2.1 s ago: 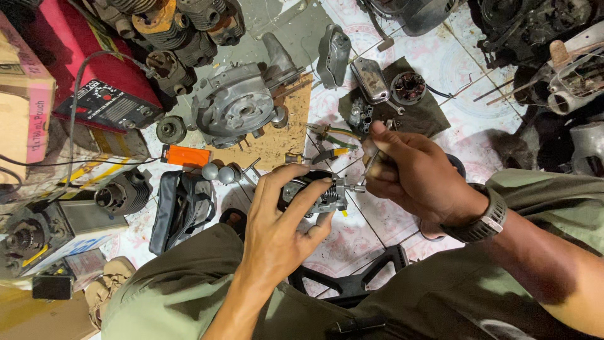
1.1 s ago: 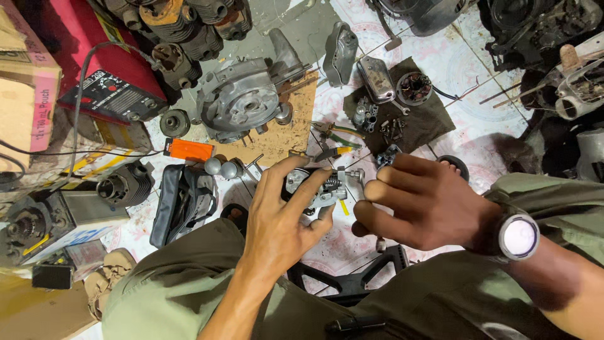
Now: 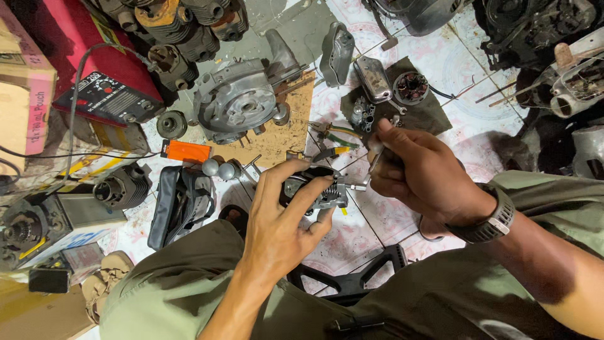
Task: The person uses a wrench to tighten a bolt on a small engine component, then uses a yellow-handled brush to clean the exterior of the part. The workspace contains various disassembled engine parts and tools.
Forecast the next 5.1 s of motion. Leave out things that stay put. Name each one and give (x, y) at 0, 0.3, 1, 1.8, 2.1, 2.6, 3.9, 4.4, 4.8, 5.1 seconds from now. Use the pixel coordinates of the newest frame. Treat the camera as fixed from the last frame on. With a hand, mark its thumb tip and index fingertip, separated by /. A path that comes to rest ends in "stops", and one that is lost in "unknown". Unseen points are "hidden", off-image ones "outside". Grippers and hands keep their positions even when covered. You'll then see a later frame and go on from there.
small metal cylinder head with valve spring: (315, 192) (318, 191) (314, 189) (315, 192) (316, 192) (314, 191) (303, 186) (299, 185) (297, 184) (303, 186)
silver combination wrench: (379, 153) (384, 150) (417, 175) (377, 157) (377, 160) (398, 177) (342, 205) (342, 201) (342, 201) (408, 136)
long steel bolt: (355, 186) (355, 186) (352, 178) (354, 189) (355, 191) (353, 181) (335, 168) (333, 164) (331, 163) (332, 168)
left hand: (328, 202)/(329, 179) (328, 204)/(332, 179) (325, 207)/(324, 174) (327, 203)/(328, 180) (329, 203)/(329, 183) (326, 206)/(327, 175) (311, 202)/(311, 168) (309, 201)/(305, 166) (307, 199)/(303, 164) (314, 199)/(307, 169)
right hand: (384, 122)/(379, 150) (388, 121)/(382, 152) (415, 181)/(397, 176) (382, 125)/(378, 154) (378, 134)/(387, 156) (396, 183)/(382, 174) (340, 219)/(335, 215) (340, 216)/(334, 215) (340, 215)/(333, 211) (412, 137)/(390, 139)

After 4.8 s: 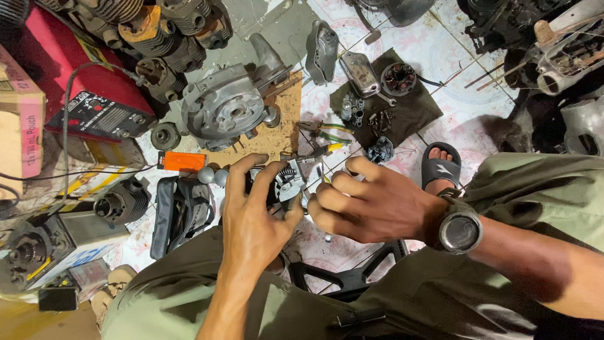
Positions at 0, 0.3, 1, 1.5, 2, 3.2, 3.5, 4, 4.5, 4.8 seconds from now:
small metal cylinder head with valve spring: (279, 184) (284, 185) (290, 192) (270, 234) (250, 269) (268, 267) (278, 283) (277, 294) (282, 307) outside
silver combination wrench: (323, 196) (376, 128) (348, 155) (318, 185) (297, 268) (310, 222) (322, 230) (322, 230) (325, 229) (309, 274)
long steel bolt: (309, 161) (312, 165) (327, 181) (306, 219) (274, 254) (301, 246) (311, 258) (309, 267) (314, 278) (292, 322)
left hand: (291, 198)/(282, 164) (297, 197)/(287, 169) (304, 202)/(299, 178) (286, 245)/(277, 220) (273, 283)/(253, 255) (284, 279)/(273, 256) (294, 291)/(285, 272) (295, 301)/(281, 281) (306, 313)/(285, 292) outside/(261, 328)
right hand: (321, 210)/(315, 207) (378, 127)/(361, 131) (353, 120)/(354, 154) (313, 165)/(310, 197) (294, 279)/(281, 265) (312, 194)/(317, 223) (321, 201)/(327, 224) (321, 218)/(320, 235) (319, 224)/(314, 245) (299, 269)/(308, 296)

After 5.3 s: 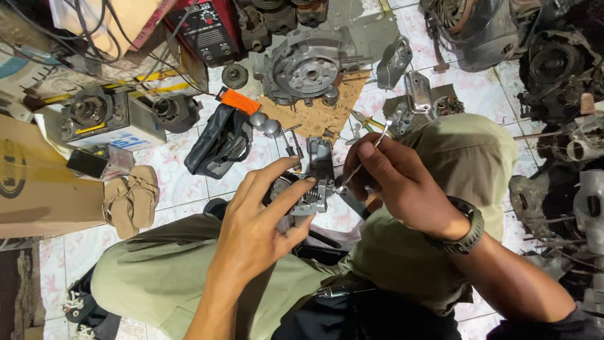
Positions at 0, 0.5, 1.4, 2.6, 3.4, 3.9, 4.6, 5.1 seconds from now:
small metal cylinder head with valve spring: (300, 195) (290, 205) (277, 206) (330, 194) (365, 196) (367, 203) (357, 204) (349, 207)
silver combination wrench: (365, 157) (357, 162) (345, 212) (392, 154) (438, 161) (440, 164) (439, 174) (435, 186)
long steel bolt: (334, 189) (326, 197) (314, 189) (363, 186) (405, 190) (407, 197) (402, 198) (390, 197)
left hand: (312, 210)/(310, 183) (305, 218)/(300, 189) (289, 220)/(286, 186) (335, 209)/(338, 180) (368, 208)/(379, 182) (369, 215)/(381, 187) (357, 217)/(370, 189) (352, 216)/(359, 191)
right hand: (364, 144)/(349, 174) (354, 151)/(345, 181) (327, 213)/(333, 209) (397, 146)/(377, 161) (444, 153)/(418, 174) (445, 154)/(415, 179) (448, 165)/(412, 189) (432, 193)/(421, 203)

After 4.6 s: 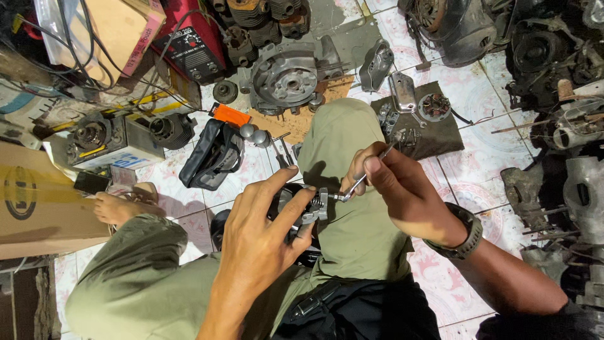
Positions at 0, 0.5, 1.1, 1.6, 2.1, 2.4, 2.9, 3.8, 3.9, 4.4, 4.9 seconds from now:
small metal cylinder head with valve spring: (301, 205) (296, 208) (290, 212) (304, 207) (318, 205) (321, 204) (326, 192) (327, 147) stops
silver combination wrench: (369, 171) (369, 183) (363, 208) (361, 237) (418, 193) (405, 171) (385, 160) (372, 156) (398, 146) (388, 133) (374, 138)
long steel bolt: (337, 196) (330, 196) (324, 200) (340, 195) (355, 197) (360, 196) (360, 189) (358, 132) (355, 135) (360, 148) (355, 151)
left hand: (304, 217)/(310, 189) (302, 217)/(301, 192) (296, 223)/(296, 197) (311, 222)/(311, 190) (322, 220)/(327, 191) (328, 218)/(333, 190) (330, 206)/(337, 180) (333, 163)/(337, 133) (333, 161)/(337, 131) (339, 159)/(344, 135) (336, 160)/(341, 138)
right hand: (371, 162)/(350, 187) (361, 189)/(363, 200) (355, 213)/(345, 205) (356, 235)/(345, 223) (418, 199)/(402, 203) (407, 166)/(388, 179) (386, 148)/(378, 169) (366, 160)/(357, 149) (392, 155)/(379, 142) (390, 123)/(375, 134) (375, 130)/(365, 142)

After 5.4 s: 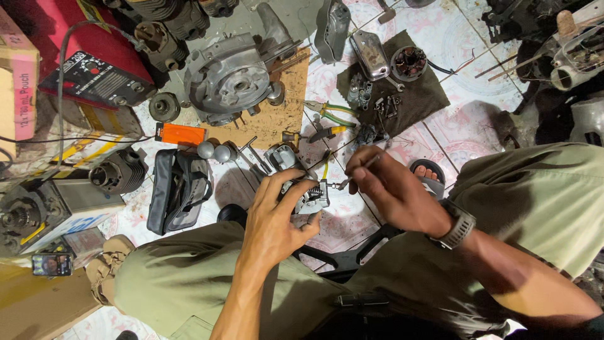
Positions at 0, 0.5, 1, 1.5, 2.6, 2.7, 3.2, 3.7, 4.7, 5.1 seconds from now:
silver combination wrench: (363, 167) (351, 203) (391, 148) (361, 163) (364, 164) (366, 171) (380, 204) (363, 160) (364, 167) (362, 208)
right hand: (359, 174)/(345, 174) (344, 198)/(339, 201) (380, 151)/(362, 155) (355, 159)/(348, 178) (356, 168)/(345, 177) (351, 180)/(336, 173) (364, 197)/(346, 192) (355, 158)/(362, 177) (354, 180)/(343, 181) (352, 196)/(340, 190)

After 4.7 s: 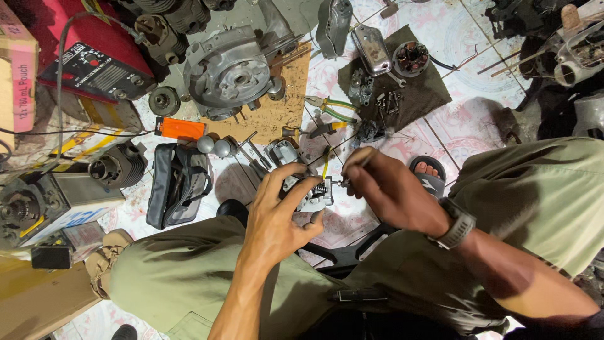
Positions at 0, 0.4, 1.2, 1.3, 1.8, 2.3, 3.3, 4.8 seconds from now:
small metal cylinder head with valve spring: (309, 193) (305, 191) (307, 192) (308, 192) (314, 200) (312, 210) (314, 200) (313, 180)
silver combination wrench: (365, 160) (362, 202) (370, 165) (372, 166) (372, 174) (373, 178) (373, 182) (356, 152)
long steel bolt: (339, 182) (334, 174) (336, 176) (336, 176) (342, 184) (344, 191) (343, 187) (337, 160)
left hand: (319, 209)/(320, 182) (316, 210)/(315, 176) (320, 209)/(318, 179) (320, 210)/(317, 178) (325, 218)/(323, 188) (323, 226)/(320, 195) (326, 218)/(321, 185) (324, 198)/(318, 164)
right hand: (355, 173)/(343, 174) (352, 190)/(341, 183) (346, 177)/(346, 183) (346, 178)/(346, 179) (353, 179)/(358, 197) (349, 200)/(345, 187) (352, 182)/(356, 199) (344, 153)/(343, 160)

